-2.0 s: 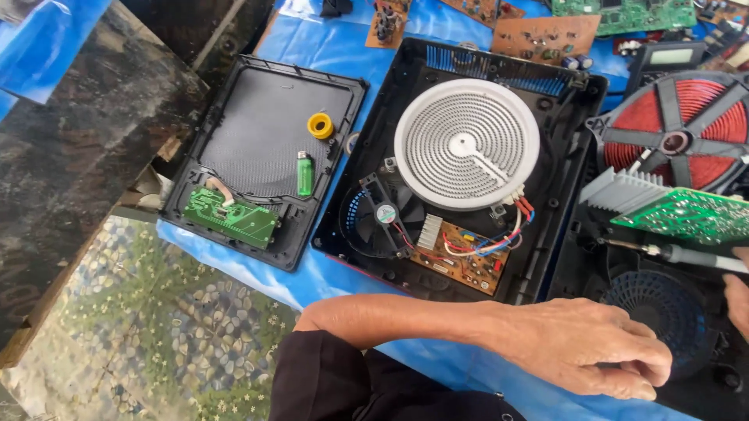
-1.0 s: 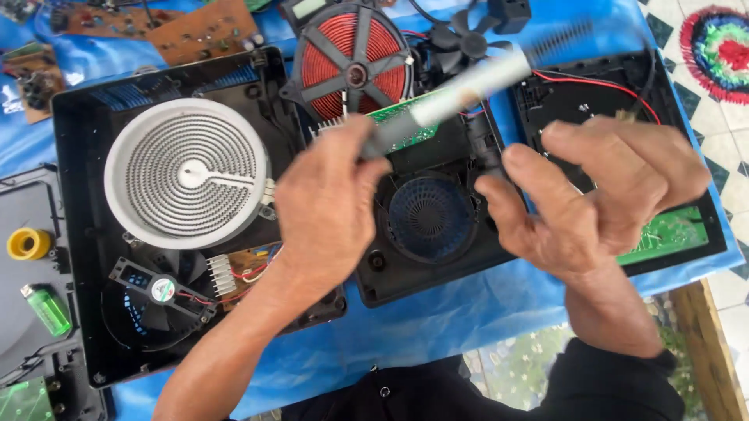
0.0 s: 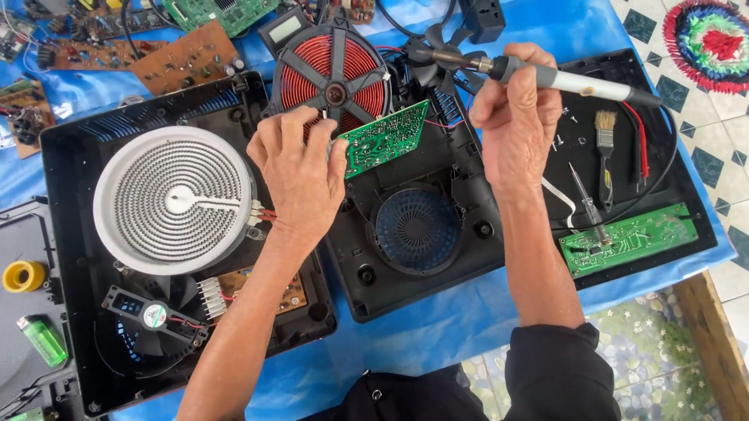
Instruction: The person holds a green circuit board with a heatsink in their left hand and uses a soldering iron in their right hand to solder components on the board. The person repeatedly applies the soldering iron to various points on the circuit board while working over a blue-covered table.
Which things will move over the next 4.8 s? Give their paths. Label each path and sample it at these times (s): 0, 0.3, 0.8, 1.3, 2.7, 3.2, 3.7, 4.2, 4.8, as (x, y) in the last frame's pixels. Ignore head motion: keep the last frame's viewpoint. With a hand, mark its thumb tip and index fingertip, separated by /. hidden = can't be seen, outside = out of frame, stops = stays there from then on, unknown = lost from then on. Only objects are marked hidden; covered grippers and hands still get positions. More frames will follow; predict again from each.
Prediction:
white and grey soldering iron: (550, 78) (505, 83) (475, 82) (476, 84) (456, 83) (508, 77) (501, 77) (506, 84) (539, 97)
green circuit board with heatsink: (374, 141) (370, 142) (363, 131) (364, 136) (361, 146) (361, 142) (362, 139) (366, 139) (368, 142)
left hand: (343, 136)/(332, 127) (351, 168)/(336, 175) (330, 159)/(320, 132) (317, 131)/(299, 111) (297, 132)/(307, 143) (305, 141)/(308, 123) (376, 183)/(317, 113) (370, 187)/(325, 111) (368, 189)/(353, 119)
right hand: (528, 74)/(508, 55) (479, 69)/(470, 49) (446, 73)/(440, 49) (447, 77)/(441, 51) (429, 73)/(415, 53) (480, 66)/(464, 53) (452, 75)/(440, 76) (459, 77)/(456, 63) (484, 94)/(477, 87)

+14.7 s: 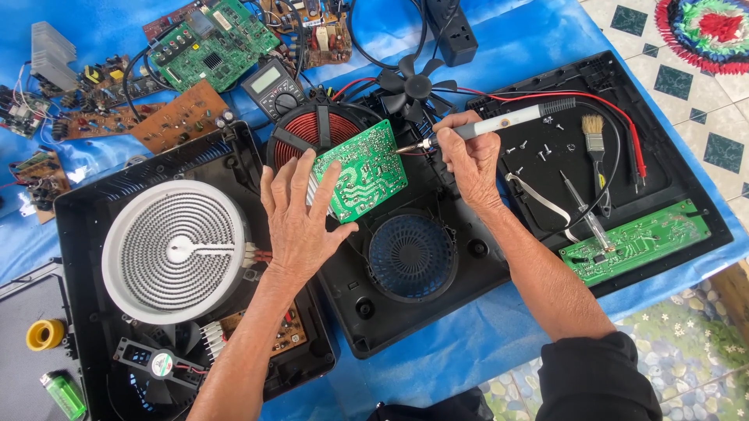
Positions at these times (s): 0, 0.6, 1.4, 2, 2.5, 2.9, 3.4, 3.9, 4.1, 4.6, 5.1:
right hand: (442, 128)/(435, 132) (439, 130)/(431, 134) (434, 133)/(428, 138) stops

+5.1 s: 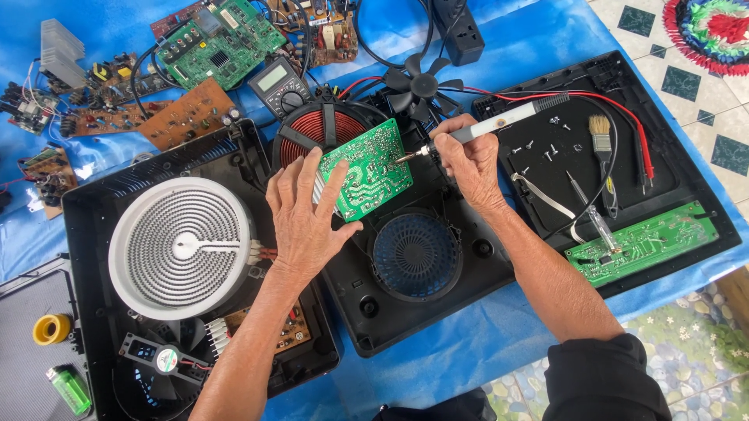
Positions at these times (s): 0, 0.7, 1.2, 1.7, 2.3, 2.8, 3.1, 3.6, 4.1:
white and grey soldering iron: (483, 127) (473, 113) (466, 111) (466, 111) (467, 110) (462, 113) (468, 110) (470, 111) (475, 110)
right hand: (439, 133)/(432, 137) (426, 119)/(420, 126) (423, 123)/(419, 129) (423, 122)/(419, 131) (425, 120)/(422, 130) (420, 125)/(416, 133) (424, 122)/(419, 131) (426, 119)/(421, 128) (432, 115)/(426, 124)

